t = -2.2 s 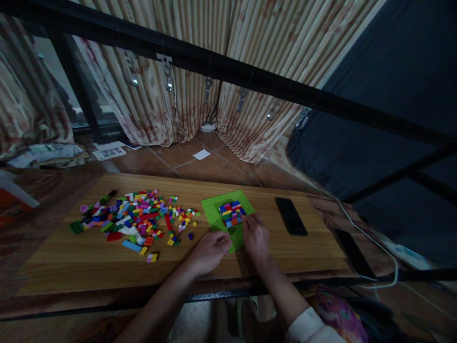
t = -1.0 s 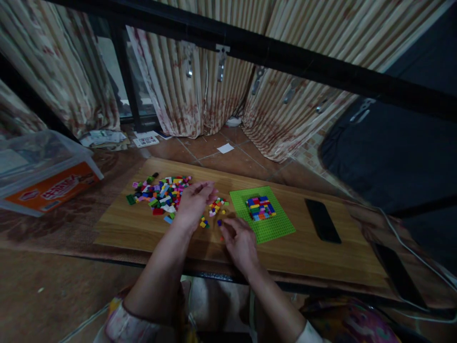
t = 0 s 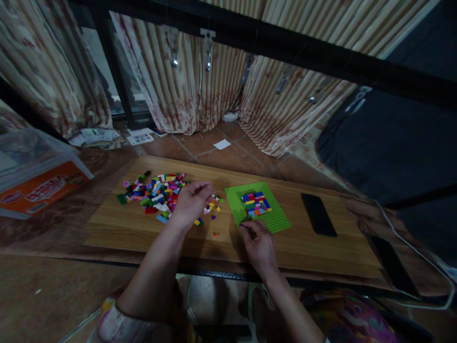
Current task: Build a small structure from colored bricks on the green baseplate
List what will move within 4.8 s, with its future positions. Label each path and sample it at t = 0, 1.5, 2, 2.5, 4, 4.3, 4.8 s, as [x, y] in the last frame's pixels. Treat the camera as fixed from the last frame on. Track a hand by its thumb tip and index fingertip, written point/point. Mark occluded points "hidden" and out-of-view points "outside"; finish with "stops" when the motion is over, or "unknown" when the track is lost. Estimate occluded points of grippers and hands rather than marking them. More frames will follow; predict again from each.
small pale pink brick: hidden hidden hidden [214, 209] [263, 210] stops
left hand: [214, 188]/[213, 187] [155, 169]/[156, 169] [161, 169]/[161, 170] [195, 186]/[196, 189] [242, 223]/[248, 210] stops
right hand: [247, 227]/[244, 226] [211, 232]/[206, 234] [203, 216]/[197, 218] [217, 208]/[217, 205] [265, 209]/[264, 210] stops

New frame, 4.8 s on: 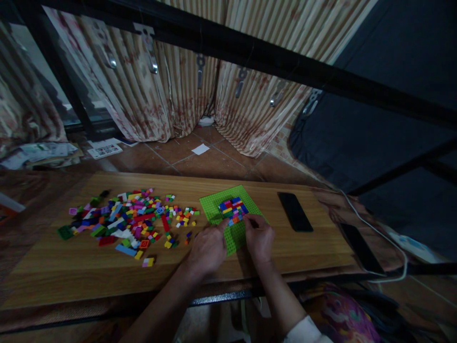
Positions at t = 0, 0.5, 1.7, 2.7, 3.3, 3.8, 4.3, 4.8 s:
small light green brick: hidden hidden [225, 222] [244, 224] [237, 227] hidden hidden hidden
left hand: [221, 238]/[229, 220] [221, 239]/[229, 221] [226, 225]/[229, 223] [246, 227]/[243, 227] [232, 230]/[238, 228] [239, 242]/[243, 229] stops
right hand: [246, 217]/[244, 218] [248, 221]/[241, 218] [251, 232]/[240, 218] [248, 228]/[244, 223] [243, 228]/[238, 231] [242, 226]/[239, 227] [243, 225]/[243, 219] [242, 224]/[243, 218]

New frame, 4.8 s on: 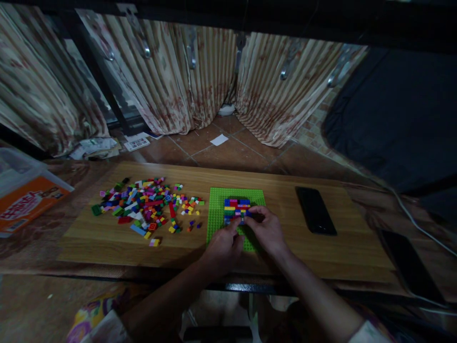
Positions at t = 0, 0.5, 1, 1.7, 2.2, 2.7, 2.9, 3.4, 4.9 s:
left hand: [242, 237]/[245, 221] [232, 228]/[237, 219] [181, 215]/[183, 216] [239, 229]/[242, 230] [243, 223]/[245, 222] [241, 223]/[242, 223] [241, 223]/[241, 224] [241, 223]/[241, 225] [202, 207]/[205, 208]
right hand: [246, 217]/[248, 212] [247, 214]/[248, 211] [253, 209]/[252, 209] [254, 210]/[250, 211] [251, 214]/[248, 213] [245, 218]/[248, 212] [244, 219]/[247, 212] [245, 219]/[247, 213] [244, 227]/[239, 204]

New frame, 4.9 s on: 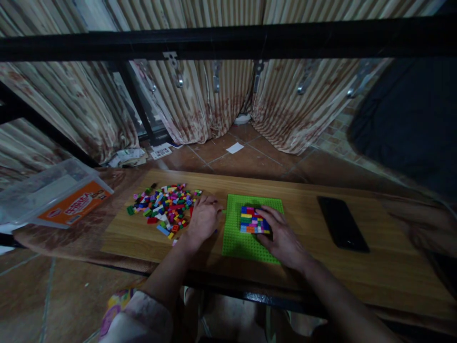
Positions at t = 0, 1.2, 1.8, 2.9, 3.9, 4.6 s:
left hand: [220, 212]/[223, 213] [246, 218]/[249, 220] [242, 218]/[247, 217] [247, 216]/[247, 217] [204, 194]/[207, 199] [195, 217]/[190, 215]
right hand: [261, 234]/[256, 211] [261, 233]/[255, 212] [256, 236]/[250, 218] [258, 232]/[251, 215] [249, 243]/[252, 213] [247, 242]/[249, 218]

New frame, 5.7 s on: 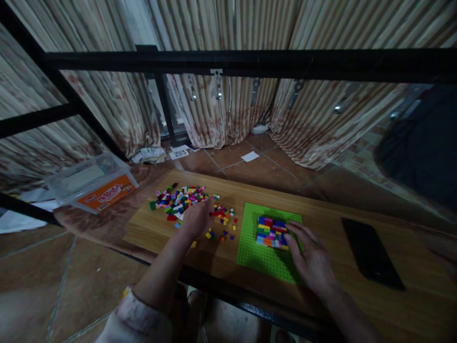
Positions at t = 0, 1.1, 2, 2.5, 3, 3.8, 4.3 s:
small yellow brick: hidden hidden hidden [256, 228] [265, 231] [269, 231] [270, 231]
left hand: [211, 216]/[212, 214] [219, 222]/[227, 218] [222, 224]/[222, 220] [255, 231]/[255, 230] [266, 235]/[269, 234] stops

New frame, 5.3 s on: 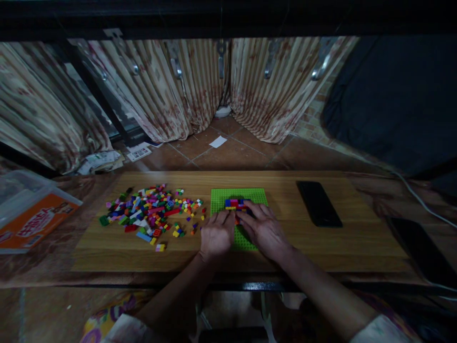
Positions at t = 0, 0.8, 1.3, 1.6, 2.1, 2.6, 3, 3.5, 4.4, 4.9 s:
left hand: [233, 221]/[235, 215] [199, 213]/[205, 211] [203, 214]/[203, 214] [206, 210]/[209, 212] [226, 212]/[230, 210] [229, 211]/[234, 211] [230, 212]/[231, 207] [227, 208]/[228, 205] [224, 204]/[225, 202] [186, 213]/[193, 215]
right hand: [242, 222]/[235, 214] [242, 222]/[237, 214] [242, 222]/[237, 214] [245, 220]/[239, 213] [247, 217]/[242, 211] stops

